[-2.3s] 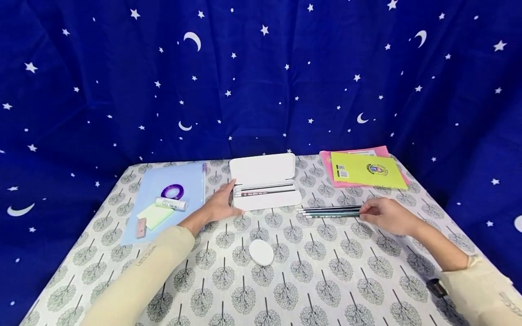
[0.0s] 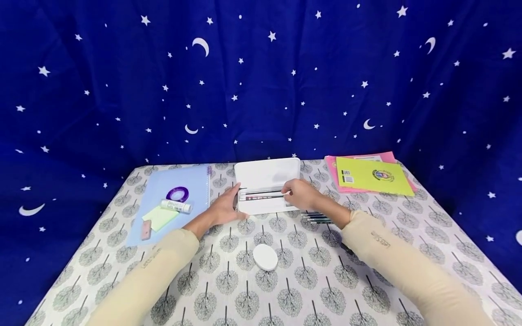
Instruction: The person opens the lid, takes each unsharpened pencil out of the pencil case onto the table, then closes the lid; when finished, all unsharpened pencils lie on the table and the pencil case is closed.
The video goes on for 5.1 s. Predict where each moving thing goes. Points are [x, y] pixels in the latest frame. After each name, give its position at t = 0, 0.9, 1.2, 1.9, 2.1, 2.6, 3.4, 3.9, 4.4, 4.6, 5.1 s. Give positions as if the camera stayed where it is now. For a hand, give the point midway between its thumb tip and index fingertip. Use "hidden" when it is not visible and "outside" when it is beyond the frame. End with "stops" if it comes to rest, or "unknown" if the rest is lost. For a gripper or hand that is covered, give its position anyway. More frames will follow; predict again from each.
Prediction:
dark unsharpened pencil: [272, 197] [272, 196] [270, 196] [269, 195] [270, 195] [271, 192] [280, 193] [285, 200] [292, 205] [296, 205] [309, 208]
right hand: [293, 196] [289, 197] [288, 199] [288, 195] [288, 194] [290, 193] [298, 197] [304, 203] [313, 208] [317, 209] [330, 212]

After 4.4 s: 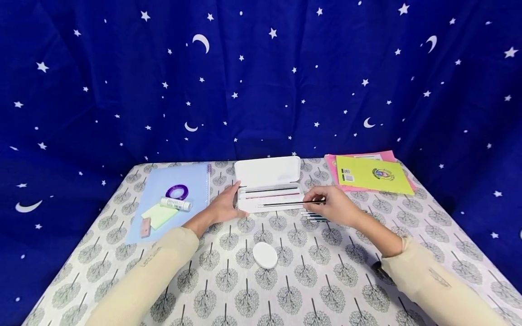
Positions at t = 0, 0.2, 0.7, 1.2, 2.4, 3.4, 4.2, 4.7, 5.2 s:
dark unsharpened pencil: [292, 203] [298, 204] [312, 207] [326, 214] [340, 221] [343, 220] [345, 221] [346, 224] [341, 225]
right hand: [313, 206] [317, 207] [330, 210] [342, 216] [359, 224] [364, 224] [365, 224] [366, 224] [357, 222]

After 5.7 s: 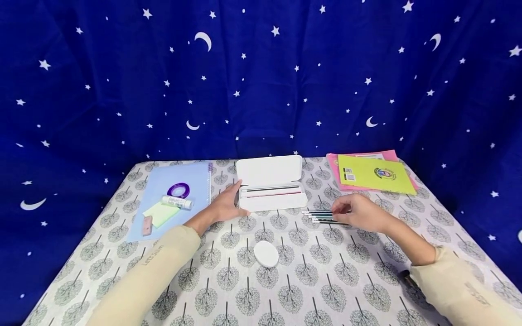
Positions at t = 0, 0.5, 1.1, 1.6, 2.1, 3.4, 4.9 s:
right hand: [341, 217] [331, 211] [303, 200] [293, 195] [290, 197] stops

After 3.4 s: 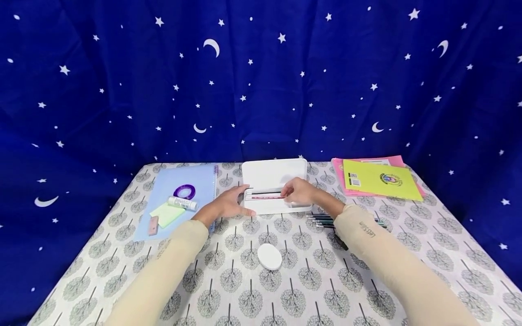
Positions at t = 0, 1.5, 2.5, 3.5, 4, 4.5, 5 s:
red and black unsharpened pencil: [277, 197] [276, 193] [286, 201] [317, 220] [334, 227] [347, 228] [350, 230]
right hand: [292, 199] [292, 198] [302, 204] [333, 223] [350, 230] [362, 232] [366, 234]

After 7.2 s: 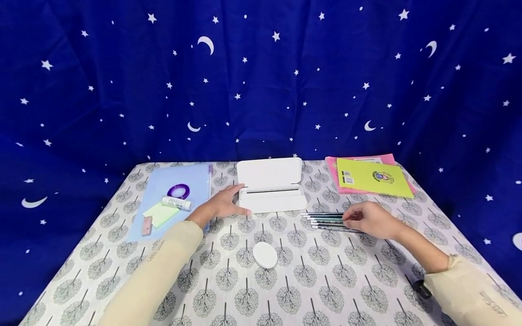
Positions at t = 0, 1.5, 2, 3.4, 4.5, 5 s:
right hand: [352, 223] [315, 200] [299, 196] [289, 191] [288, 197] [289, 199]

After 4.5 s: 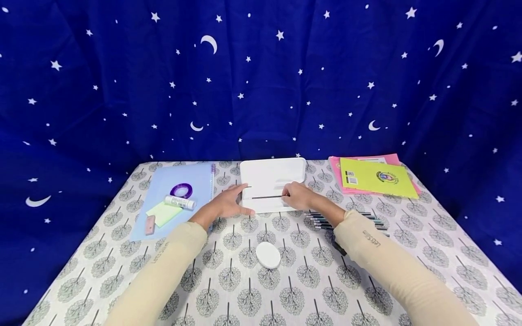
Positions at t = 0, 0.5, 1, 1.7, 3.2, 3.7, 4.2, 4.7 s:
black and white unsharpened pencil: [276, 197] [276, 198] [276, 196] [276, 194] [286, 205] [297, 209] [309, 215] [321, 219]
right hand: [291, 198] [292, 199] [292, 199] [293, 196] [306, 208] [317, 212] [329, 217] [341, 222]

